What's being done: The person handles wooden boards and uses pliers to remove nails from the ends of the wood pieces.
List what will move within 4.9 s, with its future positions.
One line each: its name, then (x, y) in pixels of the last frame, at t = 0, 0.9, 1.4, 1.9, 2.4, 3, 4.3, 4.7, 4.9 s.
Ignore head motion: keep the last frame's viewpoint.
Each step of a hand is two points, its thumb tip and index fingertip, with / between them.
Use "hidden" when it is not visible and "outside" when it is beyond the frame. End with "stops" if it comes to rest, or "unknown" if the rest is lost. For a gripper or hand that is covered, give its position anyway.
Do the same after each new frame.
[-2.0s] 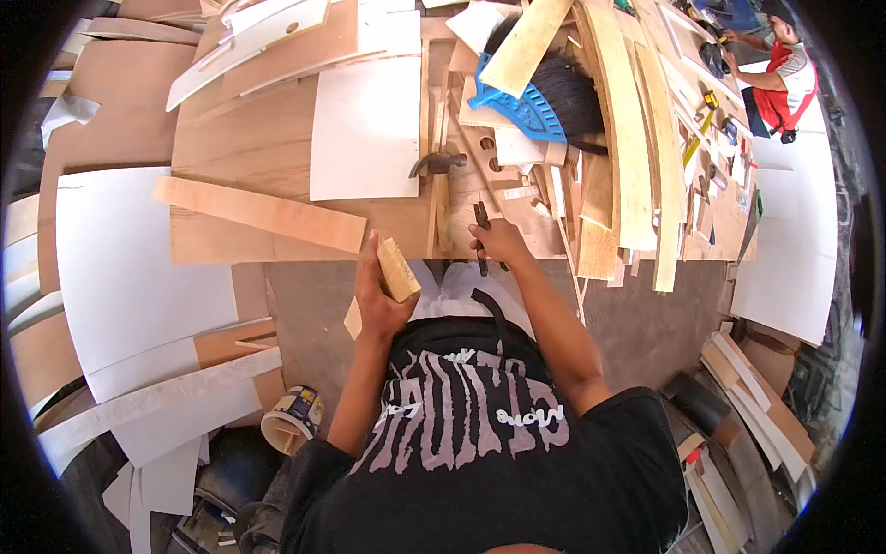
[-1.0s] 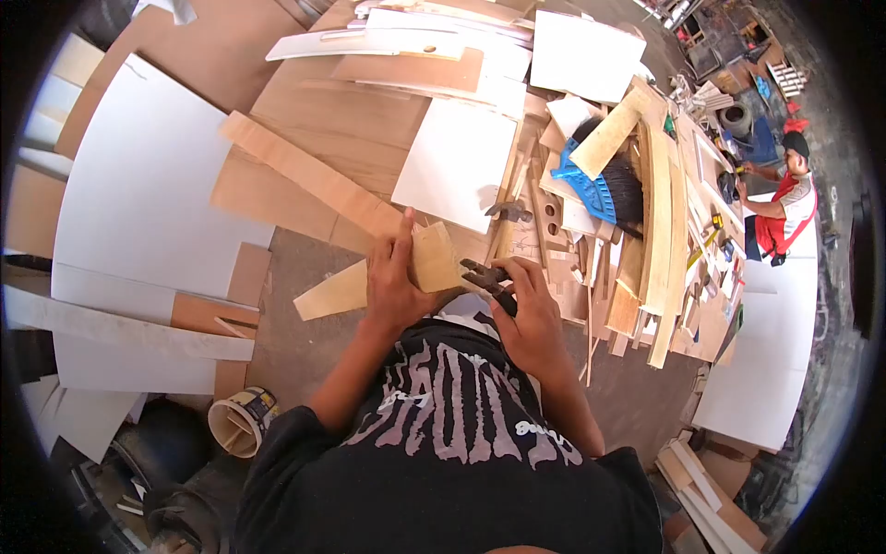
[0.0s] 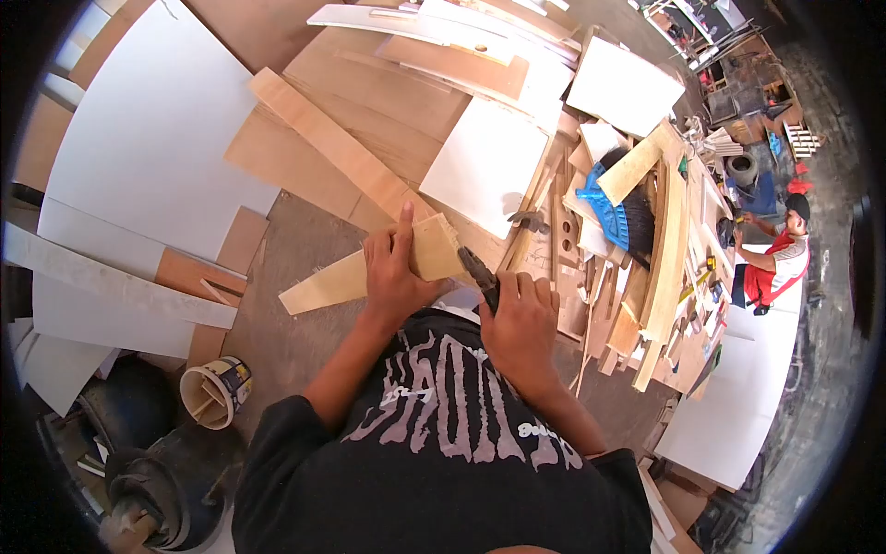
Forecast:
short wooden board with nails: (419, 255) (407, 363) (372, 397) (375, 381) (424, 301) (502, 273) (563, 324) (548, 316) (510, 307)
black pliers: (480, 276) (460, 399) (420, 437) (420, 430) (468, 365) (547, 334) (612, 367) (626, 385) (657, 344)
left hand: (448, 266)/(407, 205) (425, 366)/(412, 321) (392, 397)/(376, 360) (396, 387)/(379, 339) (442, 318)/(441, 243) (520, 290)/(518, 206) (580, 333)/(565, 269) (560, 325)/(558, 264) (519, 322)/(521, 263)
right hand: (491, 307)/(502, 278) (447, 422)/(465, 412) (410, 453)/(412, 459) (426, 437)/(415, 446) (492, 365)/(461, 392) (573, 329)/(550, 369) (634, 367)/(609, 390) (651, 392)/(616, 410) (673, 357)/(636, 365)

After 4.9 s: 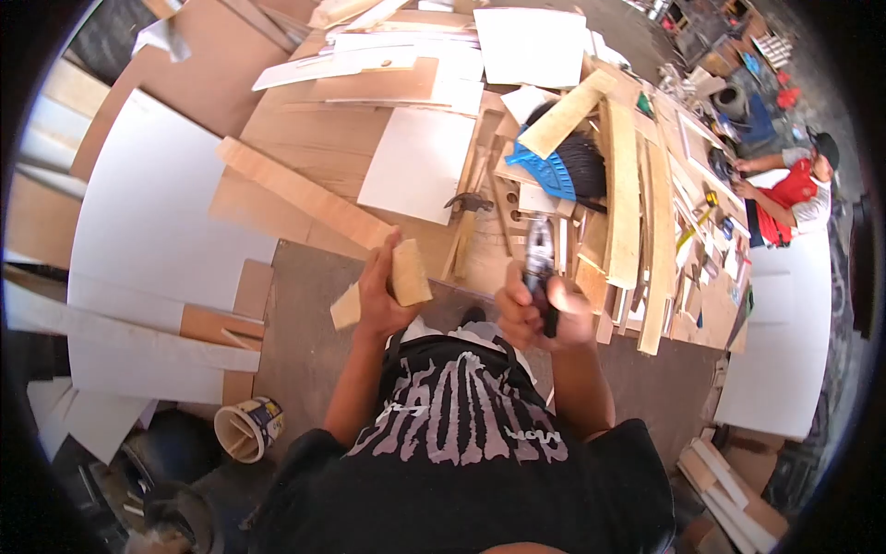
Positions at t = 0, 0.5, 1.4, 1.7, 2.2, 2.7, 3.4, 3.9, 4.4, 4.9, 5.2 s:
short wooden board with nails: (404, 276) (414, 271) (413, 256) (406, 251) (409, 252) (407, 249) (355, 245) (308, 268) (295, 281) (290, 324) (290, 367)
black pliers: (540, 269) (503, 269) (491, 259) (482, 258) (486, 247) (486, 250) (422, 246) (358, 272) (337, 284) (338, 342) (335, 395)
left hand: (424, 290)/(398, 230) (423, 291)/(411, 231) (424, 273)/(410, 218) (420, 268)/(404, 215) (418, 269)/(407, 216) (417, 266)/(404, 210) (370, 261)/(347, 194) (332, 276)/(295, 216) (326, 290)/(282, 233) (314, 328)/(276, 277) (311, 374)/(283, 324)
right hand: (566, 280)/(525, 302) (495, 277)/(496, 283) (486, 255)/(486, 264) (485, 252)/(480, 262) (502, 232)/(482, 255) (495, 241)/(478, 252) (416, 246)/(420, 228) (357, 282)/(361, 256) (326, 294)/(345, 280) (323, 368)/(343, 357) (320, 423)/(338, 415)

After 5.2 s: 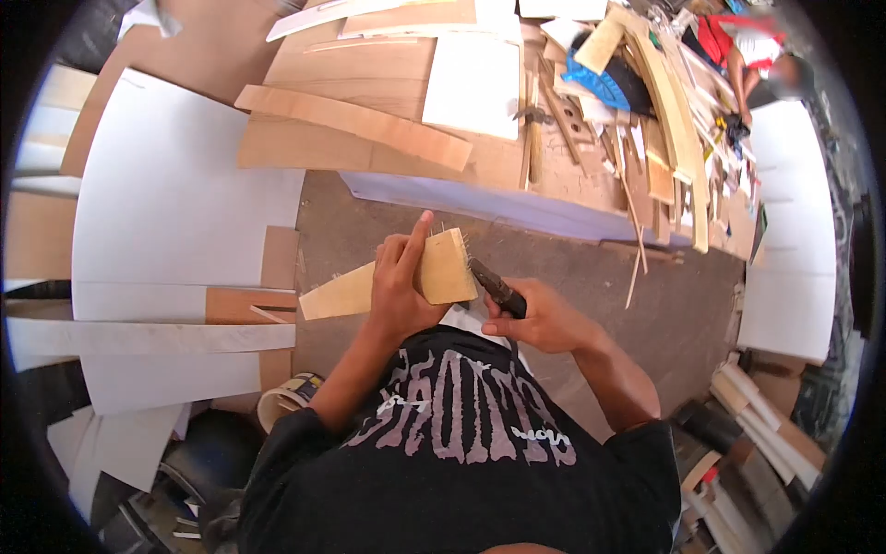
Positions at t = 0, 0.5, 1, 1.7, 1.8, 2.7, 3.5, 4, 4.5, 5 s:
short wooden board with nails: (429, 270) (440, 314) (456, 306) (470, 174) (470, 162) (554, 106) (503, 117) (490, 101) (501, 107) (523, 120)
black pliers: (497, 288) (495, 349) (513, 357) (521, 204) (517, 183) (609, 120) (607, 124) (569, 172) (562, 160) (575, 143)
left hand: (451, 277)/(426, 211) (457, 320)/(443, 255) (468, 313)/(461, 247) (484, 203)/(478, 127) (485, 189)/(476, 117) (576, 132)/(548, 72) (535, 134)/(490, 83) (513, 110)/(481, 68) (522, 123)/(504, 78) (536, 138)/(522, 86)
right hand: (482, 329)/(502, 313) (482, 393)/(491, 376) (513, 388)/(509, 375) (551, 222)/(533, 235) (550, 203)/(532, 216) (642, 121)/(636, 145) (615, 127)/(613, 149) (563, 175)/(567, 179) (555, 164)/(561, 172) (567, 149)/(574, 158)

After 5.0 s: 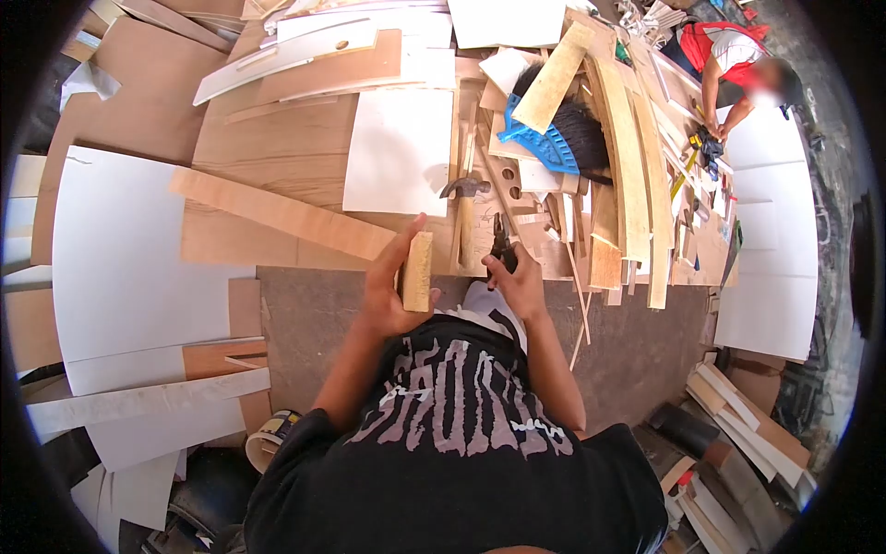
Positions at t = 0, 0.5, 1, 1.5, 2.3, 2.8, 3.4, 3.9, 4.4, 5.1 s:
short wooden board with nails: (417, 273) (399, 303) (376, 323) (377, 329) (439, 407) (449, 444) (434, 414) (412, 331) (448, 264) (448, 254)
black pliers: (500, 247) (469, 309) (433, 329) (440, 333) (497, 414) (504, 457) (493, 433) (469, 364) (495, 289) (502, 241)
left hand: (431, 292)/(418, 224) (415, 316)/(387, 245) (392, 332)/(364, 270) (398, 333)/(361, 282) (458, 404)/(432, 372) (463, 439)/(446, 418) (448, 413)/(429, 379) (429, 340)/(411, 279) (466, 283)/(442, 209) (462, 270)/(438, 208)
right hand: (488, 258)/(498, 263) (457, 314)/(475, 305) (429, 338)/(447, 334) (439, 347)/(458, 333) (486, 436)/(501, 418) (505, 456)/(505, 467) (498, 415)/(499, 446) (483, 345)/(486, 391) (513, 271)/(527, 316) (499, 250)/(494, 253)

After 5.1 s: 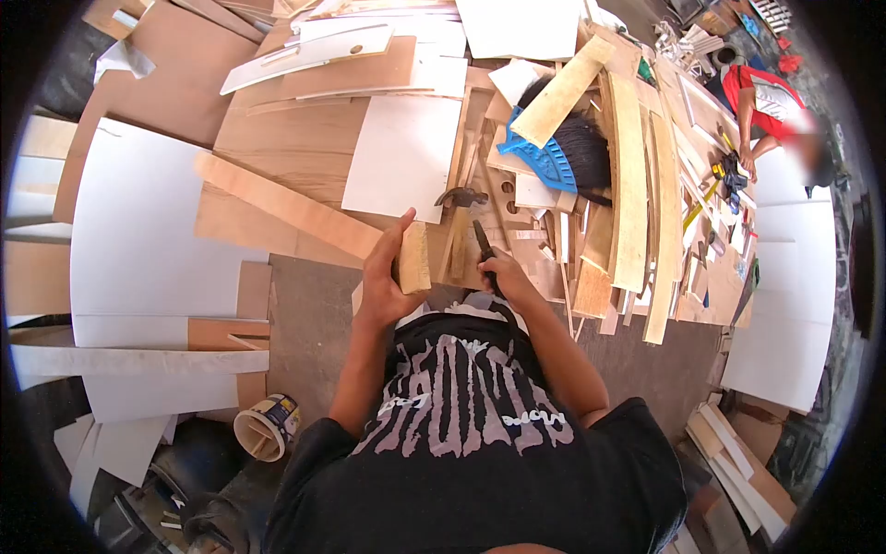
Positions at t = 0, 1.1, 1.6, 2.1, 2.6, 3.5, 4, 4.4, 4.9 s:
short wooden board with nails: (413, 259) (395, 272) (370, 288) (353, 305) (326, 318) (322, 313) (403, 263) (398, 250) (366, 269)
black pliers: (486, 253) (491, 253) (485, 254) (474, 263) (417, 285) (406, 269) (479, 250) (478, 234) (417, 259)
left hand: (425, 277)/(407, 213) (409, 295)/(398, 235) (382, 312)/(369, 255) (368, 329)/(349, 271) (345, 341)/(311, 275) (348, 335)/(302, 267) (417, 285)/(393, 218) (415, 273)/(386, 206) (398, 282)/(344, 221)
right hand: (481, 262)/(477, 265) (481, 253)/(490, 263) (476, 254)/(476, 261) (470, 260)/(465, 263) (403, 300)/(407, 290) (395, 290)/(400, 274) (489, 244)/(467, 250) (472, 252)/(472, 241) (426, 278)/(435, 253)

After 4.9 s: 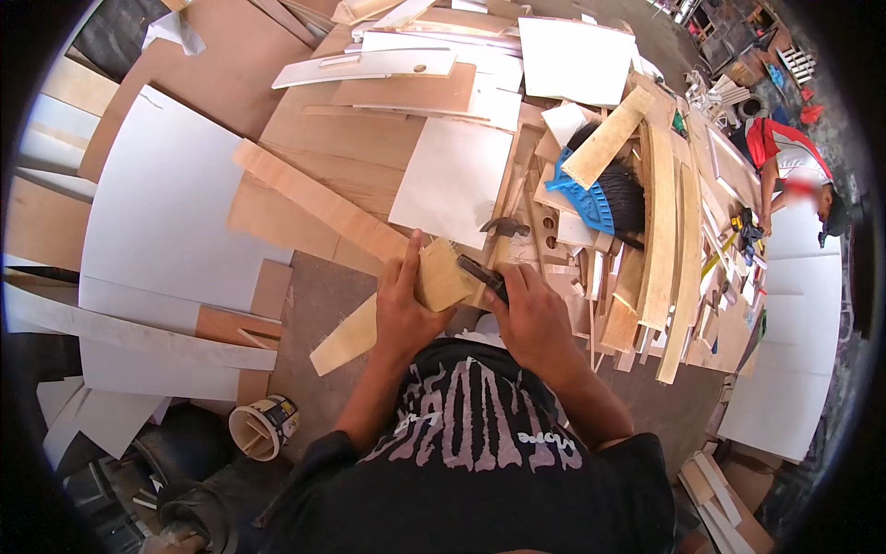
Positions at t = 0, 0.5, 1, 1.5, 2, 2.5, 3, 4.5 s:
short wooden board with nails: (429, 281) (397, 304) (389, 331) (414, 404) (436, 452) (440, 431) (422, 346) (471, 282)
black pliers: (485, 277) (447, 309) (440, 340) (479, 432) (492, 491) (483, 475) (447, 392) (532, 283)
left hand: (457, 298)/(415, 232) (411, 319)/(383, 257) (412, 339)/(373, 286) (436, 402)/(402, 362) (453, 451)/(429, 420) (459, 436)/(445, 395) (442, 362)/(427, 291) (477, 301)/(476, 245)
right hand: (492, 296)/(501, 274) (452, 328)/(469, 317) (427, 365)/(449, 350) (469, 450)/(474, 448) (496, 495)/(493, 498) (498, 469)/(491, 484) (480, 389)/(472, 416) (527, 286)/(533, 290)

